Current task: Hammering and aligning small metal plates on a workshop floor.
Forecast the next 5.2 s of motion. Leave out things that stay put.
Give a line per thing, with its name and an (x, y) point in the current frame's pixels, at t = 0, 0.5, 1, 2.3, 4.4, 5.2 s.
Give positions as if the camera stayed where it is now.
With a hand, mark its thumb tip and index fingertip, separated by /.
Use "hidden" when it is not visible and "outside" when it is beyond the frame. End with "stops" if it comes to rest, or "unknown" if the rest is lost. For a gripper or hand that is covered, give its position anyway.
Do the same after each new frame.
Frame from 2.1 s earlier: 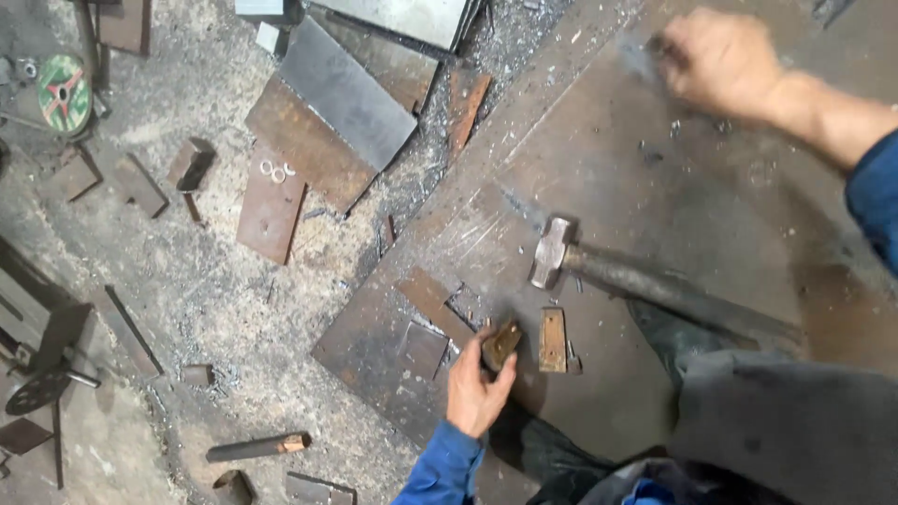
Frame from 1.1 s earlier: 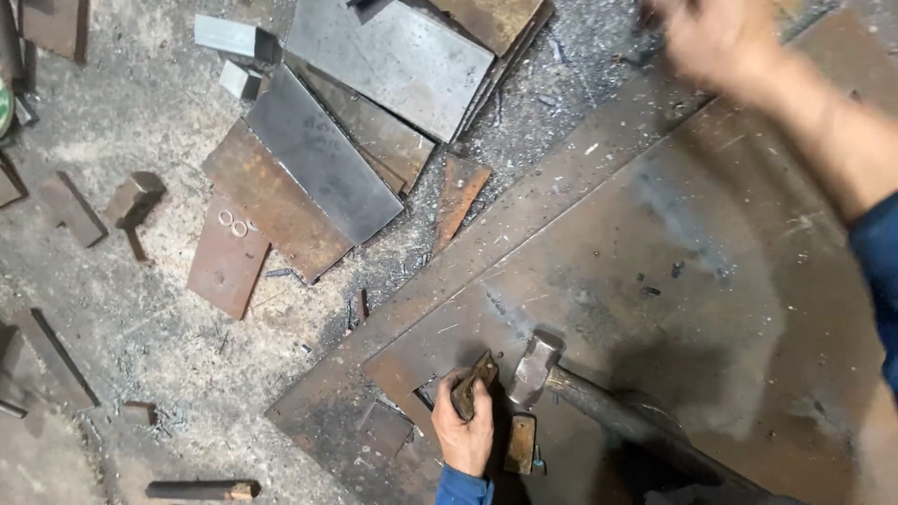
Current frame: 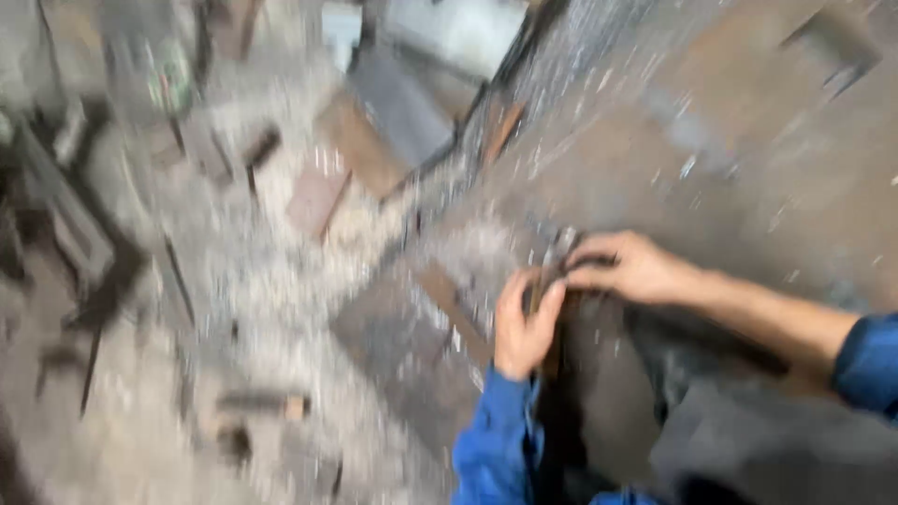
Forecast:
rusty riveted metal plate piece: (537, 292) (529, 262) (538, 258) (551, 275) (521, 272) (529, 270)
steel hammer with dark handle: (681, 311) (681, 311) (681, 311) (681, 311) (745, 271) (760, 354)
short gray steel chisel: (558, 269) (585, 245) (557, 247) (562, 266) (519, 268) hidden
left hand: (558, 285)/(547, 271) (529, 252)/(517, 251) (554, 268)/(533, 238) (567, 272)/(559, 255) (515, 275)/(510, 265) (523, 279)/(522, 267)
right hand: (574, 281)/(569, 269) (591, 261)/(587, 245) (562, 251)/(552, 243) (596, 276)/(600, 243) (758, 303)/(757, 294) (653, 268)/(650, 252)

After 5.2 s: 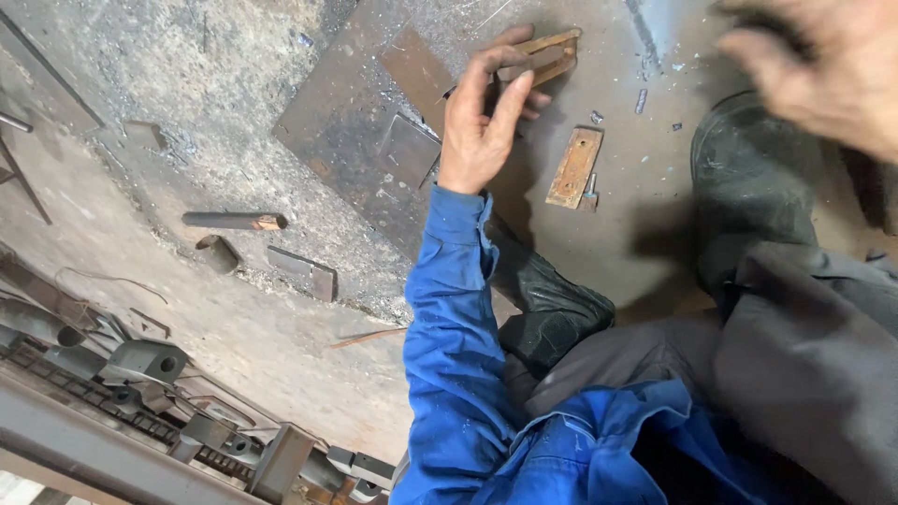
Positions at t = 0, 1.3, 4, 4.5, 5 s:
rusty riveted metal plate piece: (533, 62) (540, 46) (502, 52) (533, 57) (580, 54)
steel hammer with dark handle: (867, 182) (867, 182) hidden hidden outside
short gray steel chisel: hidden (555, 24) (495, 47) hidden hidden
left hand: (524, 79)/(523, 57) (578, 42)/outside (499, 53)/(515, 65) (517, 47)/(536, 52) (571, 52)/(535, 9)
right hand: (736, 46)/(738, 15) (576, 46)/(579, 21) unknown

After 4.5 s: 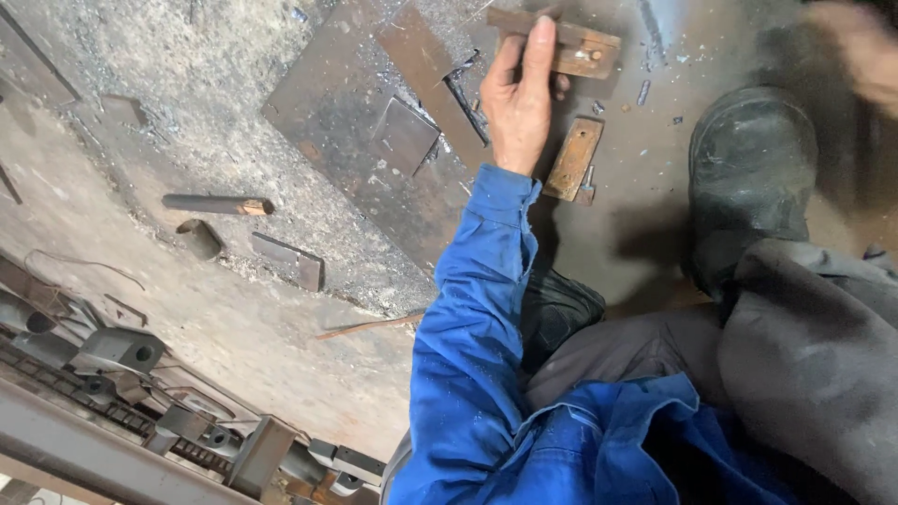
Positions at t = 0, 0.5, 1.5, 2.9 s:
rusty riveted metal plate piece: (558, 45) (609, 44) (640, 14) (660, 30)
short gray steel chisel: hidden hidden (740, 2) outside
left hand: (543, 34)/(560, 40) (603, 41)/outside (619, 35)/(610, 5) (649, 67)/(645, 24)

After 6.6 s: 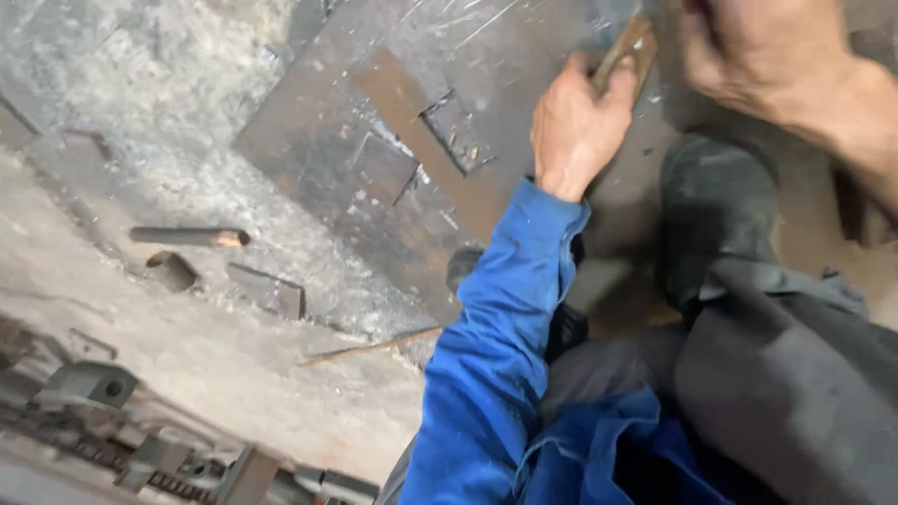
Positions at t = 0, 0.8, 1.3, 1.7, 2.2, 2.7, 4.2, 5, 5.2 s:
rusty riveted metal plate piece: (626, 56) (620, 48) (623, 49) (639, 35) (695, 33) (695, 45) (692, 72) (686, 73) (694, 62)
left hand: (624, 56)/(593, 55) (623, 54)/(599, 57) (612, 63)/(596, 55) (615, 64)/(623, 30) (665, 81)/(675, 18) (681, 75)/(688, 27) (681, 68)/(701, 29) (665, 57)/(689, 7) (673, 62)/(679, 30)

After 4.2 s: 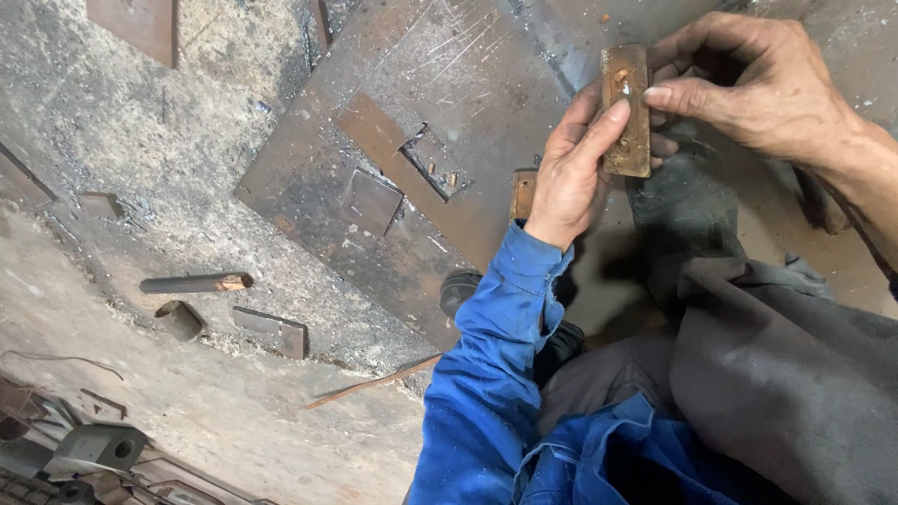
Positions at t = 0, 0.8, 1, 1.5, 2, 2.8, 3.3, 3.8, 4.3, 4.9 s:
rusty riveted metal plate piece: (626, 111) (617, 113) (622, 104) (630, 121) (607, 137) (603, 141) (624, 142) (644, 138) (679, 118) (686, 70)
left hand: (613, 109)/(630, 76) (596, 101)/(612, 60) (604, 104)/(607, 78) (619, 111)/(613, 78) (589, 110)/(619, 81) (602, 121)/(624, 90) (610, 108)/(618, 89) (626, 113)/(619, 96) (648, 119)/(628, 68) (669, 129)/(663, 108)
right hand: (659, 97)/(663, 59) (649, 87)/(668, 68) (660, 83)/(671, 68) (662, 84)/(675, 65) (650, 105)/(667, 81) (652, 114)/(667, 86) (662, 106)/(678, 84) (669, 93)/(680, 79) (686, 72)/(677, 64) (729, 31)/(719, 31)

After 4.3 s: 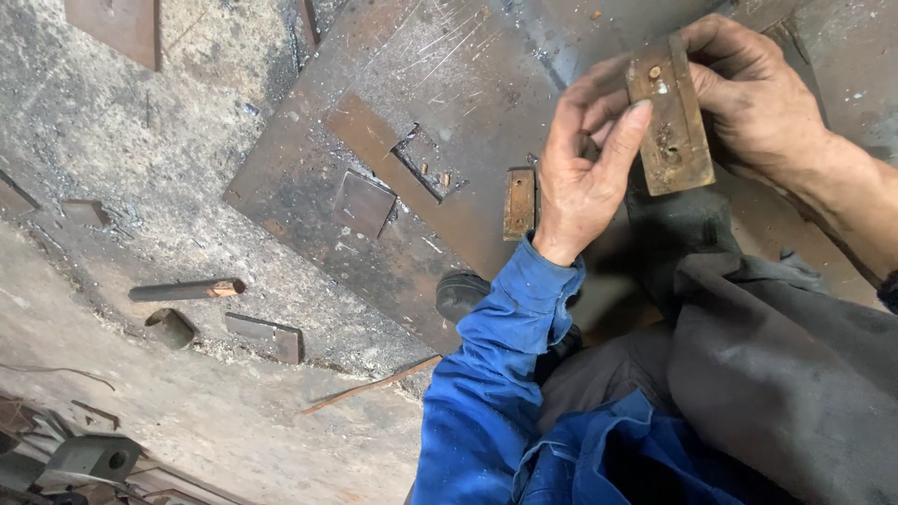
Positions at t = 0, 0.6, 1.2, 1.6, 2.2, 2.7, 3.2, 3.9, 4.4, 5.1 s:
rusty riveted metal plate piece: (668, 116) (674, 70) (634, 65) (627, 63) (644, 65) (639, 99) (649, 92) (645, 94) (622, 99) (623, 105)
left hand: (639, 118)/(617, 68) (659, 127)/(652, 108) (592, 102)/(588, 84) (576, 96)/(577, 79) (606, 112)/(603, 92) (642, 125)/(641, 93) (642, 114)/(634, 89) (626, 127)/(615, 67) (632, 108)/(613, 66) (634, 116)/(630, 74)
right hand: (674, 72)/(664, 64) (714, 31)/(704, 32) (691, 57)/(680, 24) (687, 60)/(678, 29) (711, 32)/(691, 30) (692, 55)/(674, 36) (691, 84)/(685, 42) (674, 96)/(675, 81) (670, 80)/(673, 78) (654, 93)/(673, 81)

